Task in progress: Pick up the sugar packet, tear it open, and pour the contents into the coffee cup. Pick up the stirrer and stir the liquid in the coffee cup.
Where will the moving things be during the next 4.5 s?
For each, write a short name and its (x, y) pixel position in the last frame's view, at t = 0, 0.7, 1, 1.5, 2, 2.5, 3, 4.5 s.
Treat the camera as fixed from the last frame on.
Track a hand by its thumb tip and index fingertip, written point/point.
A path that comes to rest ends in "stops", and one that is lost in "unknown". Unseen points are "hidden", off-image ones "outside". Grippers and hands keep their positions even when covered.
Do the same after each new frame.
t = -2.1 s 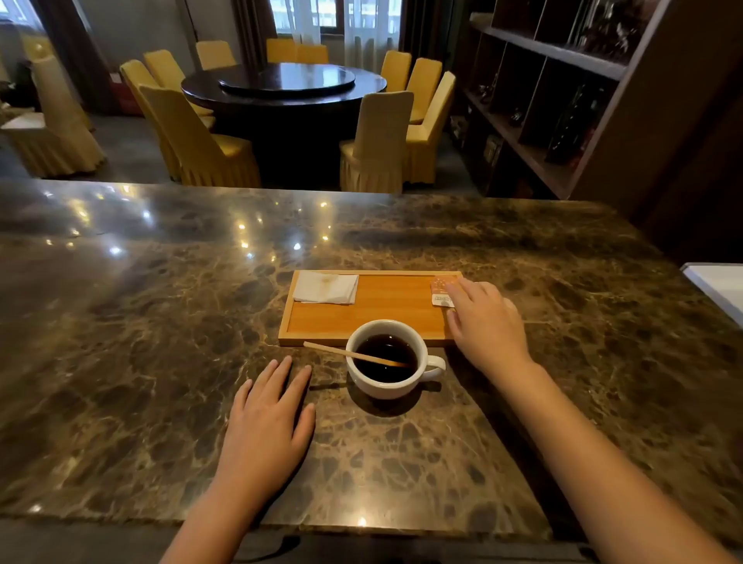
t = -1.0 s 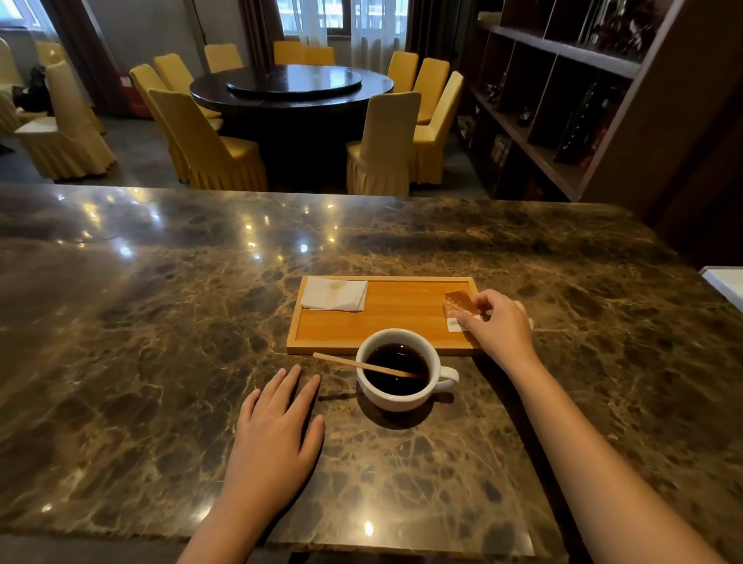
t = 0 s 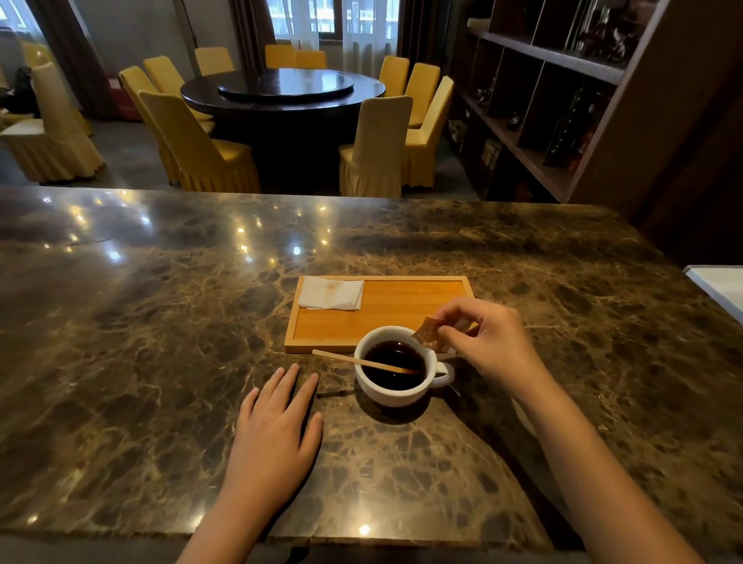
orange and white sugar packet: (430, 333) (416, 343) (422, 335) (465, 293) (454, 298) stops
wooden stirrer: (363, 362) (363, 362) (363, 362) (363, 362) (363, 362) (363, 362) (363, 362) (436, 337)
right hand: (437, 330)/(428, 322) (420, 329)/(410, 328) (431, 324)/(422, 319) (476, 285)/(472, 283) (464, 291)/(468, 278) (449, 306)/(438, 296) (345, 352)/(341, 317) (451, 329)/(446, 325)

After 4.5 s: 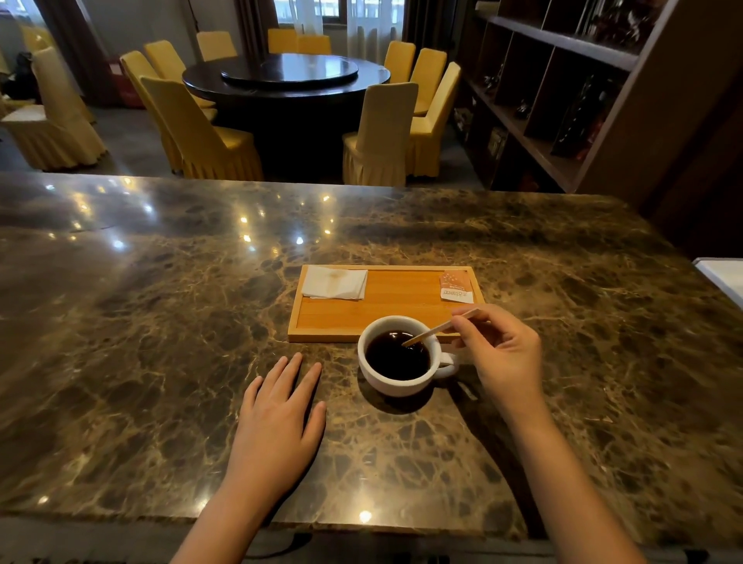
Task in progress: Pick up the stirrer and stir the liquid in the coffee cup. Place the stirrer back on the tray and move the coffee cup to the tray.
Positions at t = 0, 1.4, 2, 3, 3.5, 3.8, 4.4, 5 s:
wooden stirrer: (440, 327) (431, 357) (445, 344) (435, 352) (448, 342) (465, 321) (332, 265) (318, 295)
right hand: (454, 319)/(450, 315) (441, 344)/(437, 342) (449, 337)/(445, 336) (440, 342)/(436, 343) (493, 309)/(479, 313) (507, 294)/(491, 294) (344, 266)/(333, 254) (310, 313)/(311, 307)

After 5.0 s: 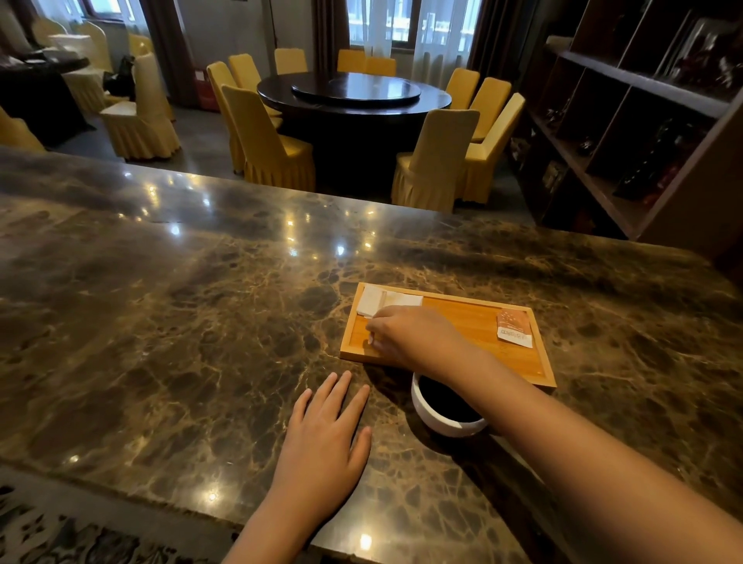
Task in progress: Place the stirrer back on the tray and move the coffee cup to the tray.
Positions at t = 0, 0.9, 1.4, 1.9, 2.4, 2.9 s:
white coffee cup: (448, 406) (448, 406) (448, 406) (457, 394) (475, 335) (468, 309)
right hand: (368, 334)/(368, 327) (418, 353)/(412, 329) (498, 406)/(491, 408) (499, 399)/(488, 416) (518, 336)/(505, 352) (508, 305)/(498, 323)

